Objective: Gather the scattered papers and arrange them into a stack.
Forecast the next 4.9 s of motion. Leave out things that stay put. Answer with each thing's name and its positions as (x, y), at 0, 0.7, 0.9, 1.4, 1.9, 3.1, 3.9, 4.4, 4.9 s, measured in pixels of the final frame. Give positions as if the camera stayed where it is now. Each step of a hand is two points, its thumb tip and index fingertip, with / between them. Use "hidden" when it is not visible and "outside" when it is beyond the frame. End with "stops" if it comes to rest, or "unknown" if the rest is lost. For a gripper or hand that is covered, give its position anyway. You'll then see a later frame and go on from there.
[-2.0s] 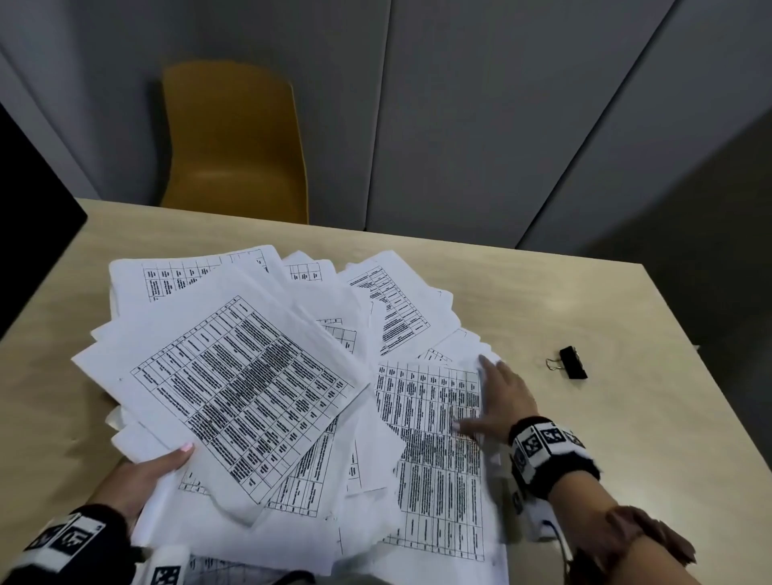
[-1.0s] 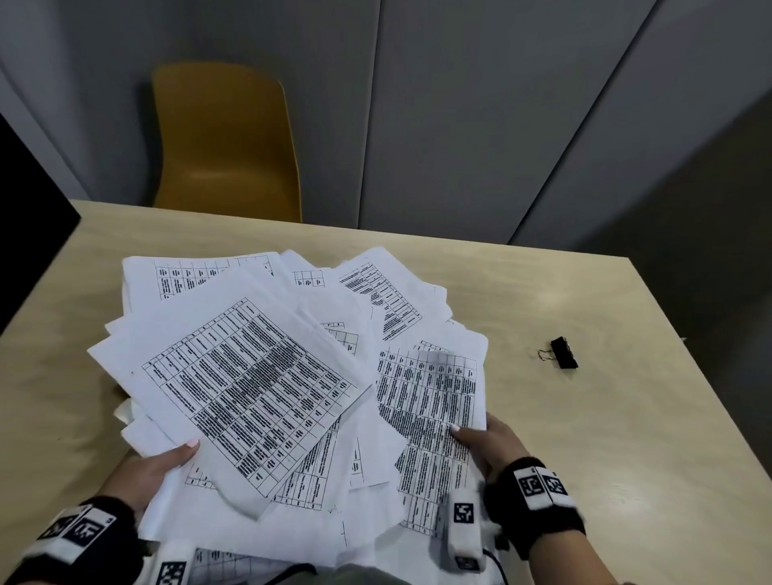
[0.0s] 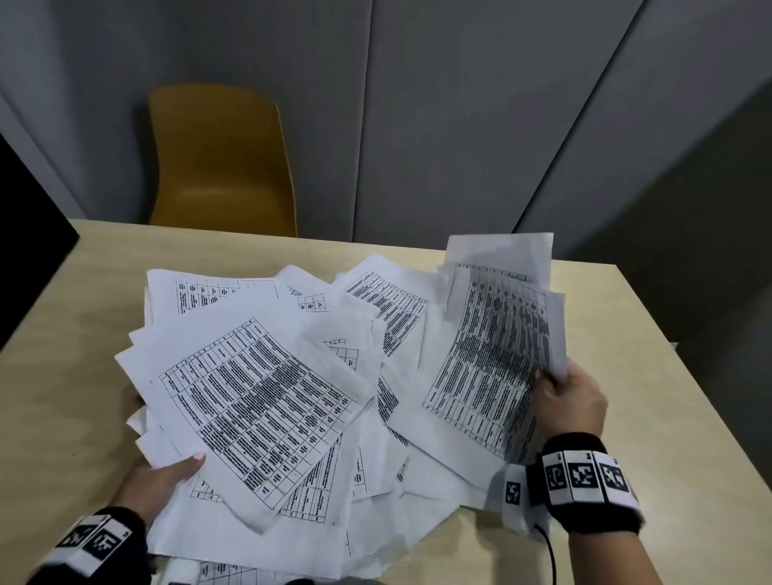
stack of printed white papers: (320, 410) (316, 392) (302, 418) (284, 415) (265, 398) (285, 409) (285, 409) (301, 409) (271, 408)
left hand: (205, 455)/(200, 451) (205, 457)/(199, 450) (204, 446)/(199, 445) (198, 457)/(195, 447) (187, 451)/(184, 437) (200, 449)/(194, 436) (197, 455)/(191, 441) stops
right hand: (548, 375)/(544, 365) (446, 350)/(450, 338) (387, 390)/(393, 398) (385, 382)/(395, 375) (367, 366)/(422, 357) (400, 391)/(431, 375) (391, 392)/(410, 388) (446, 406)/(459, 401) (519, 315)/(517, 326)

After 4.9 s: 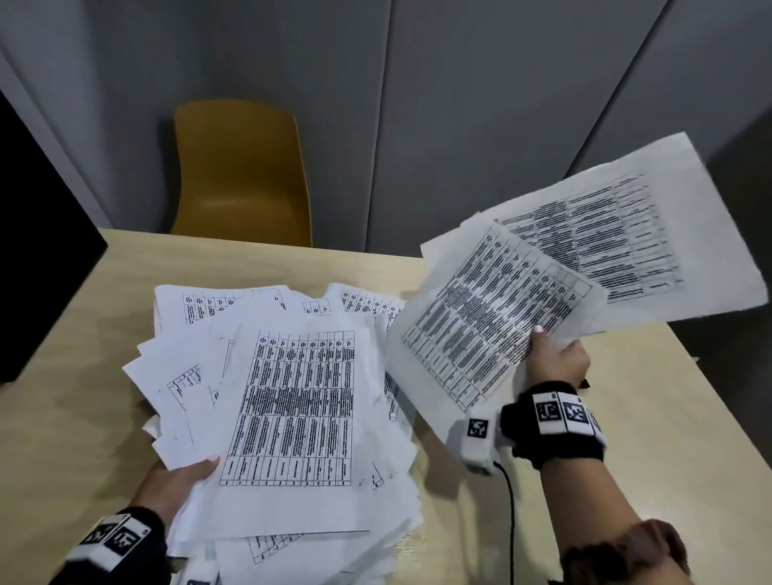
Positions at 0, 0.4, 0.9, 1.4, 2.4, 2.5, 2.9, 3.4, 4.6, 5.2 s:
stack of printed white papers: (289, 416) (285, 418) (317, 420) (336, 411) (390, 434) (396, 434) (407, 434) (412, 429) (397, 428) (399, 374)
left hand: (217, 461)/(208, 446) (217, 462)/(211, 446) (216, 462)/(209, 447) (251, 436)/(257, 433) (333, 430)/(325, 410) (330, 428)/(327, 408) (264, 413)/(218, 374) (292, 394)/(277, 366) (234, 363)/(232, 327) (311, 328)/(315, 302)
right hand: (537, 328)/(536, 339) (528, 317)/(534, 342) (412, 399)/(418, 405) (404, 415)/(428, 385) (454, 470)/(463, 453) (458, 472)/(468, 457) (464, 469)/(475, 458) (467, 471)/(472, 458) (463, 462)/(474, 456) (464, 469)/(463, 456)

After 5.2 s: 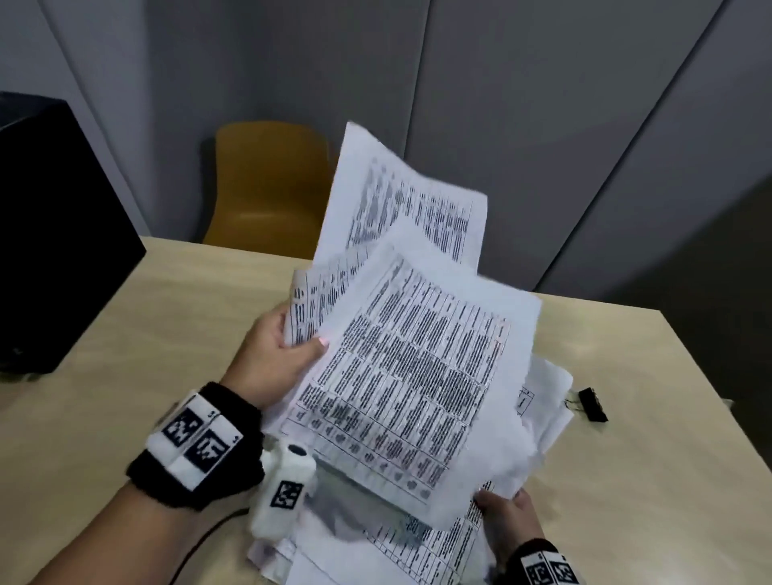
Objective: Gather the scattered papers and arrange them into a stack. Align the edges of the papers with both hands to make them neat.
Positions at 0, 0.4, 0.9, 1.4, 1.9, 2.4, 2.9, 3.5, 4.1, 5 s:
stack of printed white papers: (410, 392) (408, 442) (404, 447) (415, 450) (401, 428) (381, 445) (381, 445) (396, 289) (400, 289) (396, 329)
left hand: (327, 340)/(333, 315) (312, 434)/(297, 403) (329, 406)/(320, 357) (332, 428)/(306, 389) (325, 440)/(317, 431) (312, 463)/(309, 451) (309, 430)/(313, 421) (316, 340)/(309, 322) (319, 356)/(304, 328) (312, 374)/(308, 349)
right hand: (471, 495)/(471, 482) (470, 494)/(481, 491) (475, 455)/(479, 460) (451, 488)/(470, 474) (444, 493)/(452, 470) (441, 458)/(455, 435) (430, 454)/(438, 440) (462, 366)/(474, 349) (456, 385)/(473, 368) (459, 394)/(461, 365)

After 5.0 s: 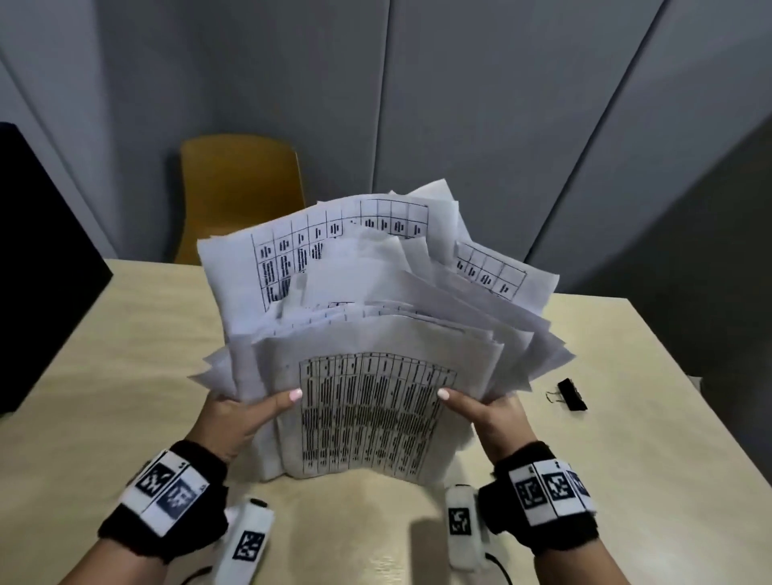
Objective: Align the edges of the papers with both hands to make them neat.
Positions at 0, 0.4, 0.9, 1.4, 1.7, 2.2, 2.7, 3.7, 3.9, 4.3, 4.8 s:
stack of printed white papers: (376, 338) (377, 354) (373, 354) (377, 344) (369, 351) (377, 347) (375, 348) (377, 364) (381, 370) (383, 380) (384, 380)
left hand: (295, 389)/(289, 364) (310, 401)/(294, 373) (293, 418)/(294, 365) (288, 389)/(290, 357) (299, 395)/(293, 366) (302, 391)/(280, 351) (296, 408)/(285, 342) (214, 348)/(224, 336) (241, 379)/(246, 379) (252, 393)/(258, 380) (245, 394)/(250, 320)
right hand: (443, 397)/(443, 367) (438, 405)/(442, 375) (455, 405)/(452, 364) (463, 391)/(464, 374) (446, 390)/(452, 367) (474, 396)/(458, 358) (453, 385)/(458, 331) (451, 406)/(453, 363) (456, 404)/(459, 361) (453, 400)/(458, 360) (455, 398)/(458, 361)

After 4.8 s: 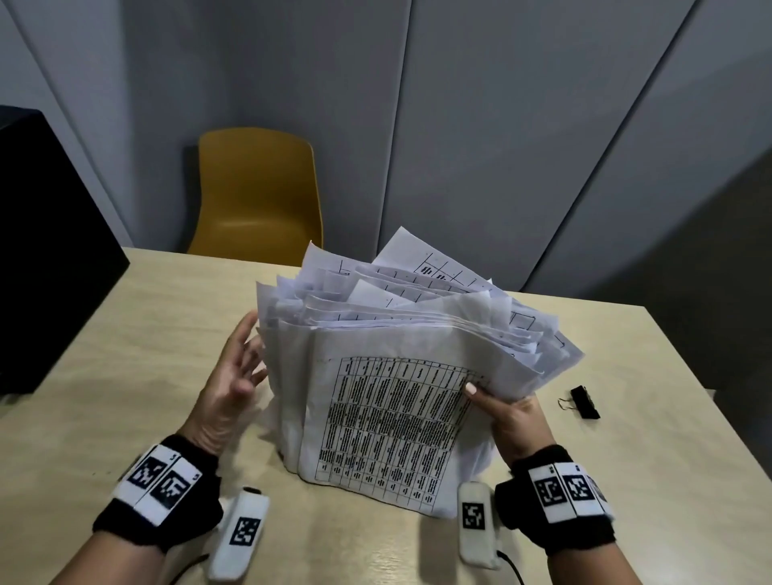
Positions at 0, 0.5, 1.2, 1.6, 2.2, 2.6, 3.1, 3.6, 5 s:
stack of printed white papers: (398, 380) (395, 356) (379, 363) (379, 362) (390, 374) (394, 385) (392, 386) (386, 389) (371, 381)
left hand: (260, 388)/(266, 314) (326, 358)/(326, 341) (325, 385)/(313, 314) (323, 346)/(316, 320) (265, 368)/(255, 326) (277, 345)/(275, 334) (271, 300)/(258, 289) (302, 384)/(258, 259) (320, 386)/(309, 327)
right hand: (470, 401)/(472, 364) (452, 392)/(465, 360) (435, 389)/(449, 337) (436, 372)/(450, 351) (447, 365)/(454, 357) (451, 373)/(458, 363) (455, 372)/(460, 356) (447, 388)/(457, 363) (439, 380)/(468, 345)

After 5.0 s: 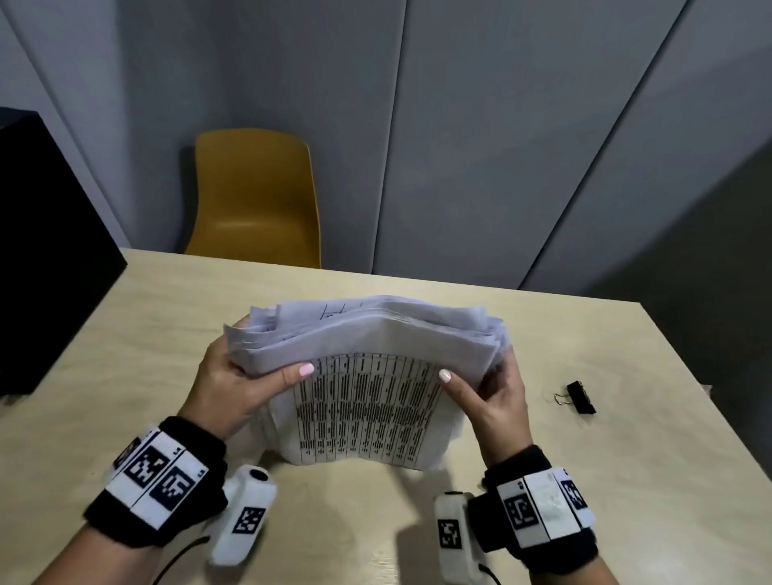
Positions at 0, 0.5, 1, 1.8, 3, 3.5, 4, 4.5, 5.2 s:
stack of printed white papers: (368, 376) (367, 372) (367, 373) (364, 376) (369, 379) (357, 371) (354, 374) (356, 391) (371, 363)
left hand: (318, 381)/(306, 324) (313, 384)/(292, 295) (311, 346)/(316, 341) (298, 348)/(297, 299) (311, 345)/(264, 281) (285, 344)/(254, 284) (277, 341)/(257, 300) (288, 387)/(221, 263) (316, 371)/(300, 320)
right hand: (435, 375)/(463, 340) (437, 364)/(484, 301) (425, 363)/(436, 348) (442, 364)/(461, 315) (437, 367)/(477, 320) (431, 365)/(451, 310) (442, 362)/(460, 310) (446, 373)/(474, 318) (424, 374)/(450, 331)

